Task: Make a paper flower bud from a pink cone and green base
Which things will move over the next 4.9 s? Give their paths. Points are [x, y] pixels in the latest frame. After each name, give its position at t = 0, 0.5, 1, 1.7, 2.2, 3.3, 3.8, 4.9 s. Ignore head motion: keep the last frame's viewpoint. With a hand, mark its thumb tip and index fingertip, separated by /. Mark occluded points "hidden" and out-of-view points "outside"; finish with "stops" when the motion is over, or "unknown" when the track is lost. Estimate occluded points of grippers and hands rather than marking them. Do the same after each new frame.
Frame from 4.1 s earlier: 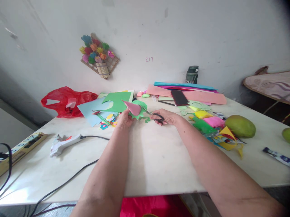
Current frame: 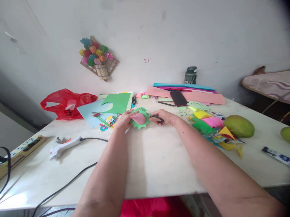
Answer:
black-handled scissors: [154, 118] [154, 117] [153, 117] [153, 117] [153, 119] [153, 120] [151, 119] [156, 112]
right hand: [150, 121]/[154, 121] [149, 122]/[149, 120] [148, 121]/[150, 119] [147, 121]/[149, 120] [148, 123]/[148, 121] [147, 122]/[147, 119] [147, 122]/[146, 120] [157, 115]/[158, 113]

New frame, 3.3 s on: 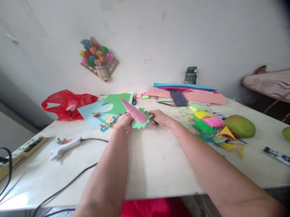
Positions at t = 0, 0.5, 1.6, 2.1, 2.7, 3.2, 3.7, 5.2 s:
pink paper cone with green base: [138, 115] [135, 118] [142, 116] [146, 110] [146, 109] [146, 109] [146, 110] [151, 104]
black-handled scissors: [153, 120] [151, 119] [157, 111] [159, 115] stops
left hand: [139, 115]/[138, 112] [137, 112]/[135, 114] [144, 110]/[141, 113] [149, 104]/[146, 107] [148, 102]/[146, 106] [147, 102]/[145, 106] [147, 102]/[146, 106] [147, 104]/[145, 105]
right hand: [147, 123]/[148, 120] [147, 122]/[146, 120] [158, 116]/[159, 113] [162, 107]/[162, 109] [187, 100]/[184, 95] [185, 104]/[181, 100] [186, 100]/[187, 100] [157, 103]/[159, 103]

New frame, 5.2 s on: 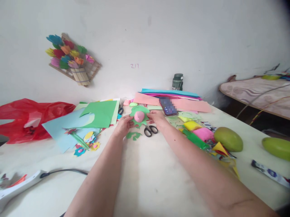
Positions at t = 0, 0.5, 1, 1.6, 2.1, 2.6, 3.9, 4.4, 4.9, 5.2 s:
pink paper cone with green base: [139, 116] [141, 114] [139, 114] [141, 115] [144, 113] [145, 111] [134, 110] [131, 109] [128, 109] [129, 114]
left hand: [135, 117]/[133, 118] [134, 110]/[136, 106] [140, 118]/[137, 112] [144, 116]/[140, 105] [151, 122]/[137, 95] [151, 121]/[132, 95] [141, 113]/[139, 105] unknown
right hand: [146, 114]/[148, 115] [143, 111]/[141, 121] [138, 122]/[137, 117] [139, 122]/[137, 118] [138, 121]/[136, 113] [141, 122]/[140, 118] [135, 110]/[132, 102] [133, 117]/[133, 98] [142, 119]/[139, 112] [140, 126]/[133, 119]

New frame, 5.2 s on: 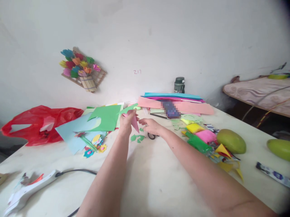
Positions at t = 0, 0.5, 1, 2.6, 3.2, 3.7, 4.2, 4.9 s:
pink paper cone with green base: [133, 118] [128, 122] [128, 124] stops
black-handled scissors: [151, 134] [151, 134] [151, 130] [147, 123] [150, 126] [149, 127] [153, 124] [146, 125]
small green paper scraps: [137, 138] [137, 138] [137, 138] hidden hidden [169, 128] [174, 132] [174, 132]
left hand: [135, 109]/[135, 112] [134, 117]/[132, 120] [131, 119]/[123, 118] [146, 120]/[146, 122] [146, 124]/[147, 126] [147, 126]/[144, 123] [153, 127]/[153, 124] [154, 123]/[155, 124]
right hand: [144, 129]/[137, 122] [131, 142]/[130, 135] [151, 130]/[151, 125] [147, 122]/[146, 115] [155, 129]/[158, 123] [168, 125]/[171, 122] [179, 107]/[179, 108] [181, 107]/[183, 100]

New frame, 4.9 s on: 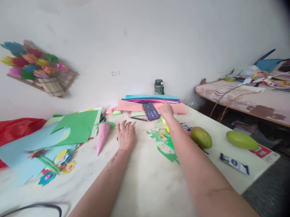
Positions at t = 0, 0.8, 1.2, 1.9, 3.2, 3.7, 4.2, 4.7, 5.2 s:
smartphone: [151, 111] [151, 111] [151, 111] [149, 110] [151, 109] [145, 113] [138, 119] [142, 117] [144, 117]
left hand: [133, 128]/[134, 129] [134, 130]/[135, 125] [128, 131]/[131, 126] [132, 128]/[134, 124] [135, 127]/[136, 123] [135, 117]/[137, 117] [131, 122]/[134, 122] [128, 133]/[127, 127] [110, 129]/[109, 122]
right hand: [160, 109]/[161, 102] [160, 116]/[156, 104] [160, 116]/[156, 104] [147, 118]/[156, 107] [147, 110]/[157, 106] unknown

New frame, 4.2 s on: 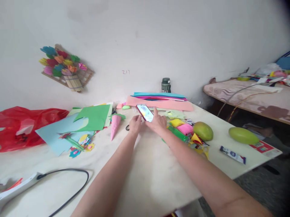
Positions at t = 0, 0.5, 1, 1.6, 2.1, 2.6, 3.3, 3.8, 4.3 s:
left hand: [140, 115]/[142, 115] [136, 124]/[136, 119] [122, 120]/[121, 114] stops
right hand: [147, 122]/[155, 109] [149, 120]/[155, 109] [158, 114]/[155, 110] [155, 121]/[154, 116] [155, 121]/[154, 117] [158, 118]/[156, 115] [158, 110]/[159, 112] [158, 118]/[158, 111] [147, 121]/[156, 109]

